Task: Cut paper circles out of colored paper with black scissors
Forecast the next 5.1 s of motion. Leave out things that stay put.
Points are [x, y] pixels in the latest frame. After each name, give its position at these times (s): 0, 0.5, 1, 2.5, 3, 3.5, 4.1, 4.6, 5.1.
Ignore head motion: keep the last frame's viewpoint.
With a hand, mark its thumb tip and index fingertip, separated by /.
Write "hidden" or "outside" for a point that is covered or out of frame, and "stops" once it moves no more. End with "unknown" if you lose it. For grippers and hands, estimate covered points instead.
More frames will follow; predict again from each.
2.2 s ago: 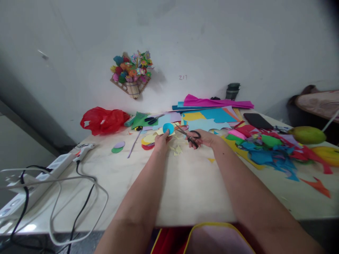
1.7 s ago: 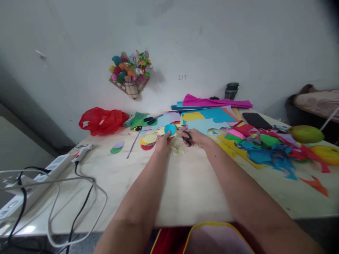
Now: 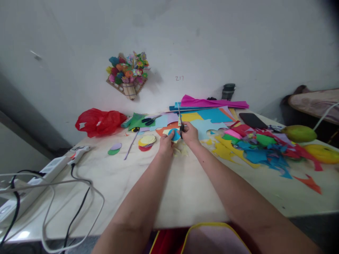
black-handled scissors: [181, 126] [189, 133] [191, 138] [187, 137] [186, 138] [187, 139] [188, 140] [185, 139] [186, 133]
blue paper circle on pale yellow paper: [174, 135] [168, 134] [167, 134] hidden hidden [173, 139] [172, 141] [173, 142] [170, 137]
right hand: [176, 132]/[178, 124] [184, 132]/[186, 135] [189, 140]/[190, 143] [183, 140]/[184, 143] [183, 142]/[188, 143] [182, 143]/[187, 145] [184, 146]/[185, 146] [179, 144]/[183, 145] [178, 134]/[181, 135]

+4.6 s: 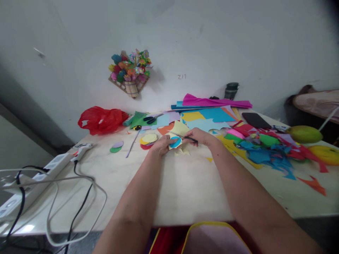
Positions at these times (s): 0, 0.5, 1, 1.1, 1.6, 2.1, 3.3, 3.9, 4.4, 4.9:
black-handled scissors: [187, 138] [188, 132] [183, 130] [183, 130] [183, 126] [188, 133] [190, 138] [184, 136] [180, 137] [186, 129]
blue paper circle on pale yellow paper: [175, 140] [172, 136] [173, 136] [174, 136] [174, 133] [172, 134] [174, 140] [167, 130] [166, 130] [171, 130]
left hand: [180, 141]/[177, 140] [174, 132]/[170, 135] [177, 132]/[175, 134] [177, 132]/[174, 134] [177, 130]/[174, 130] [174, 133]/[172, 132] [176, 138]/[174, 136] [168, 128]/[166, 129] [166, 127]/[163, 130] [171, 128]/[169, 129]
right hand: [181, 143]/[185, 144] [180, 133]/[183, 134] [176, 133]/[180, 129] [176, 134]/[179, 129] [176, 130]/[180, 126] [181, 134]/[186, 137] [185, 141]/[184, 142] [177, 134]/[180, 139] [173, 137]/[178, 140] [175, 131]/[182, 128]

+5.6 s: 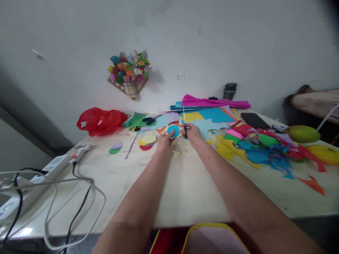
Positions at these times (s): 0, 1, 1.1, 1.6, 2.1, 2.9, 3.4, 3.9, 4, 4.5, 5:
black-handled scissors: [185, 128] [185, 128] [185, 128] [183, 127] [185, 128] [187, 127] [185, 126] [182, 134] [181, 135] [180, 135] [184, 131]
blue paper circle on pale yellow paper: [173, 131] [174, 134] [175, 134] [175, 136] [172, 133] [175, 134] [175, 135] [166, 130] [165, 130] [166, 130] [170, 131]
left hand: [175, 129]/[173, 130] [178, 134]/[176, 134] [178, 135]/[176, 134] [178, 135]/[177, 135] [176, 133]/[175, 132] [178, 133]/[177, 135] [178, 134]/[178, 135] [169, 129]/[167, 130] [168, 129]/[166, 130] [167, 130]/[166, 130] [171, 130]/[169, 131]
right hand: [177, 129]/[182, 126] [178, 130]/[181, 125] [178, 130]/[181, 125] [179, 133]/[179, 125] [178, 130]/[181, 128] [179, 127]/[184, 125] [179, 128]/[182, 124] [174, 133]/[178, 137] [173, 134]/[177, 138] [173, 134]/[178, 138] [175, 130]/[180, 129]

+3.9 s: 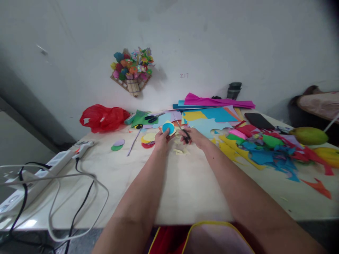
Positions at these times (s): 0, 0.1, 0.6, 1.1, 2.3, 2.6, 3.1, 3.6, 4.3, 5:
right hand: [176, 131]/[181, 135] [176, 133]/[180, 137] [176, 132]/[181, 137] [177, 129]/[183, 128] [175, 135]/[179, 138] stops

